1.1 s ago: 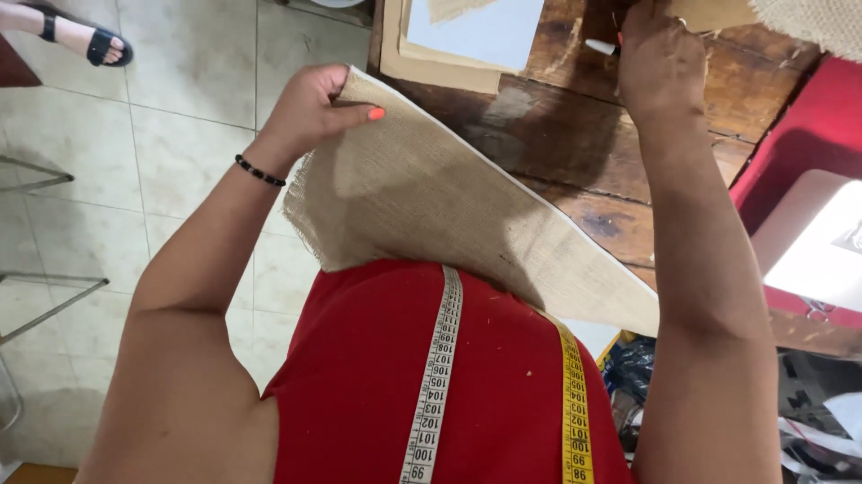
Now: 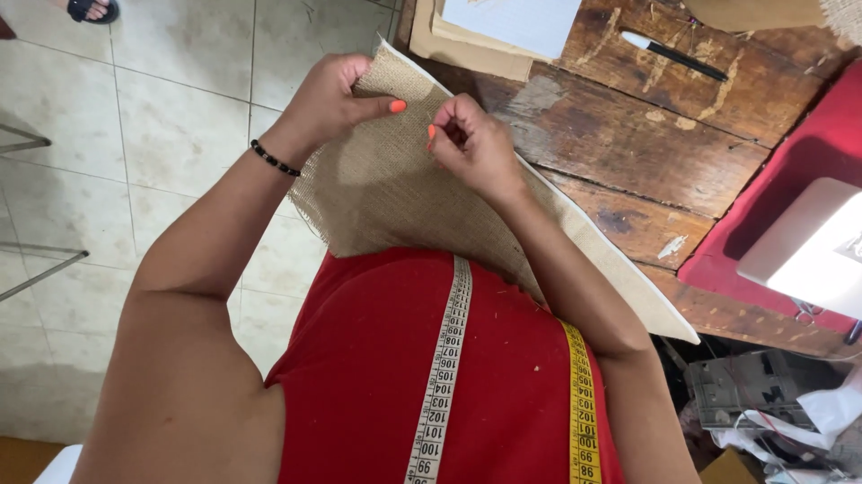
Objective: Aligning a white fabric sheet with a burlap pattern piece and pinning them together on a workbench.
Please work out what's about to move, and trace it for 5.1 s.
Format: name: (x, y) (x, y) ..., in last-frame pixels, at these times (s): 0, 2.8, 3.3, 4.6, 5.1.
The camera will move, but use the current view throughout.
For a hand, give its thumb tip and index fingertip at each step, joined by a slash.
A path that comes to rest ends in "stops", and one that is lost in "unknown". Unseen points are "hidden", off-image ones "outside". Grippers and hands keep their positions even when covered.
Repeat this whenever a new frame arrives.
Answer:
white fabric sheet: (541, 179) hidden (477, 37) (488, 78) (473, 77)
burlap pattern piece: (451, 208) hidden (456, 114) (467, 172) (489, 174)
right hand: (434, 131)/(439, 134) (605, 107)/(641, 69) (780, 127)/(793, 113) (706, 125)/(713, 117) (707, 125)/(713, 114)

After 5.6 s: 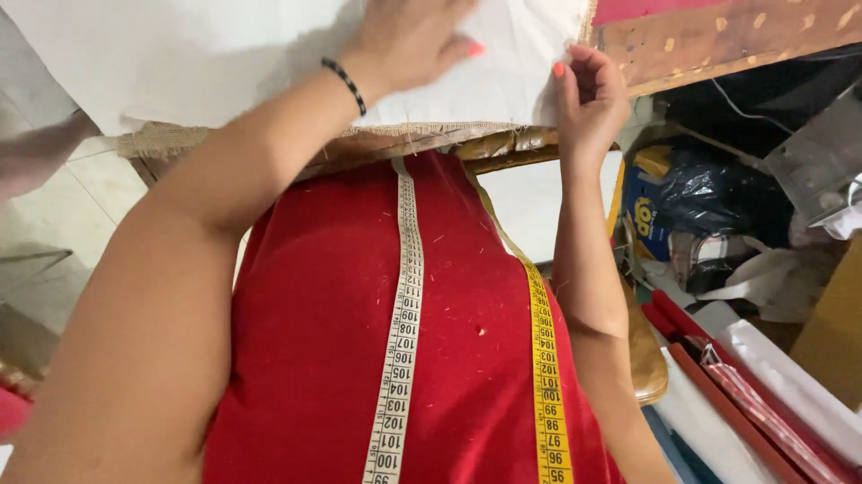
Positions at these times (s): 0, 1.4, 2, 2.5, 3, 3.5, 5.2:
white fabric sheet: (290, 47) (394, 9) (492, 1) outside (604, 10) (590, 21) (584, 29)
burlap pattern piece: (357, 133) (408, 123) (518, 133) (605, 106) (618, 113) (602, 119) (591, 125)
left hand: (483, 65)/outside (394, 60)/outside (505, 88)/(515, 48) (390, 123)/(377, 82) (408, 108)/(404, 89) (398, 123)/(401, 109) (339, 3)/(350, 21)
right hand: (562, 63)/(570, 51) (653, 39)/(671, 27) (578, 23)/outside (409, 129)/(402, 93) (455, 110)/(444, 102) (409, 140)/(406, 132) (441, 145)/(445, 124)

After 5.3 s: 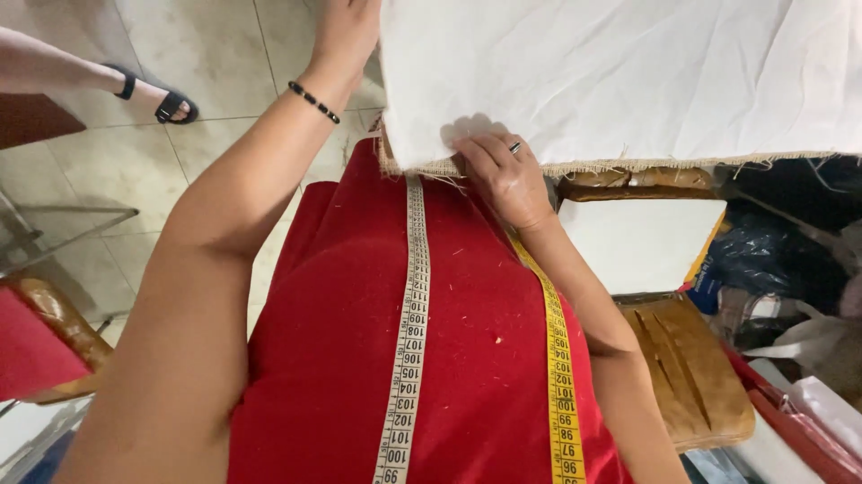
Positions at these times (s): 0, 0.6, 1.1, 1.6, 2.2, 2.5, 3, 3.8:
white fabric sheet: (613, 67) (608, 79) (599, 70) (588, 65) (581, 71) (581, 67) (583, 66) (610, 17)
burlap pattern piece: (613, 167) (613, 167) (613, 167) (591, 150) (581, 149) (581, 146) (583, 148) (602, 146)
small metal pin: hidden hidden hidden (465, 69) (435, 114) (421, 136) (423, 137) hidden
right hand: (464, 152)/(463, 140) (471, 140)/(469, 129) (469, 132)/(462, 124) (425, 133)/(450, 71) (428, 136)/(423, 134) (434, 140)/(429, 136) (432, 141)/(433, 136) (422, 136)/(421, 132)

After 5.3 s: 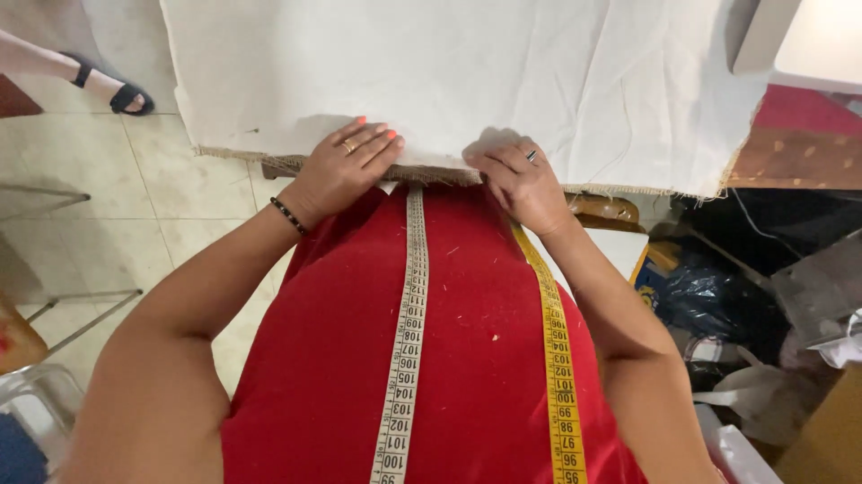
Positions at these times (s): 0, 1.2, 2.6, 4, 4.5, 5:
white fabric sheet: (458, 67) (466, 37) (460, 30) outside stops
burlap pattern piece: (451, 176) (436, 131) (455, 146) (441, 98) stops
left hand: (392, 155)/(403, 143) (530, 5)/outside (480, 108)/(498, 76) (516, 23)/outside (458, 137)/(499, 30) (454, 129)/(490, 63)
right hand: (481, 169)/(471, 162) (501, 149)/(490, 144) (494, 154)/(487, 149) (615, 10)/outside outside unknown

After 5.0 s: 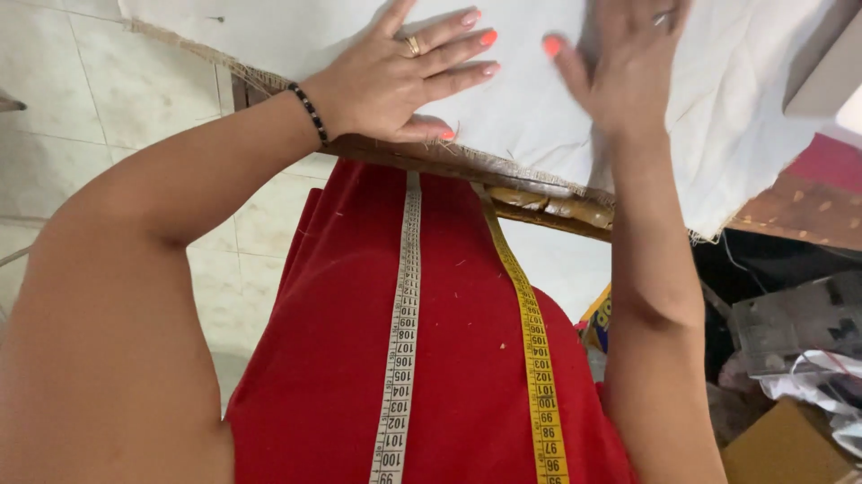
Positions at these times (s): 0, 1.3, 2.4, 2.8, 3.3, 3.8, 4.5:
white fabric sheet: (458, 54) (458, 54) (458, 54) outside (527, 1) outside outside
burlap pattern piece: (444, 149) (444, 149) (444, 149) (400, 88) (436, 89) (426, 79) (407, 74)
small metal pin: hidden hidden (365, 6) (389, 27) outside outside outside
left hand: (452, 132)/(500, 67) (410, 131)/(453, 122) (338, 100)/(331, 69) (342, 60)/(336, 66) (399, 61)/(389, 77) (409, 67)/(413, 75) (414, 75)/(406, 70)

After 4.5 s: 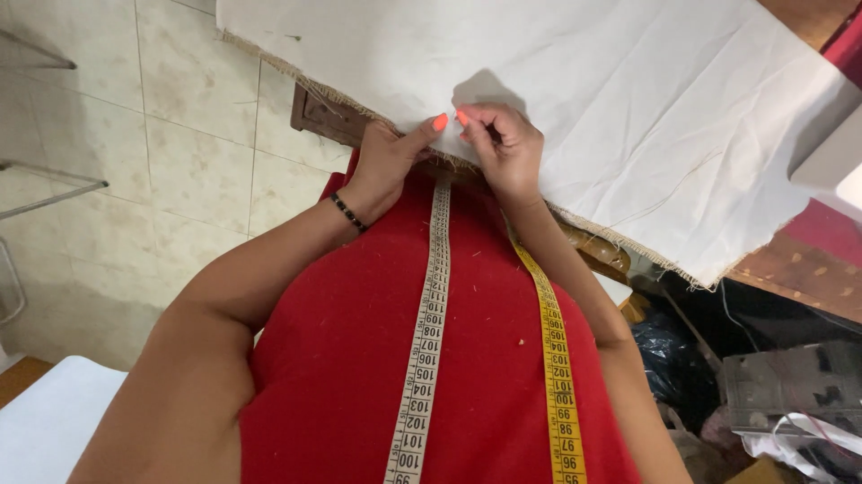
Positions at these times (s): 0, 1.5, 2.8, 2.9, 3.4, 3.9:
white fabric sheet: (532, 87) (501, 123) (418, 156) (422, 176) (455, 168) (475, 174)
burlap pattern piece: (458, 163) (412, 159) (666, 148) (675, 151) (715, 115) (694, 121)
small metal pin: (457, 112) (446, 335) stops
left hand: (445, 123)/(437, 116) (524, 197)/(544, 188) unknown
right hand: (464, 114)/(463, 112) (586, 226)/(587, 208) (594, 220)/(580, 228) (623, 221)/(587, 220) (627, 197)/(620, 200) (643, 194)/(611, 227)

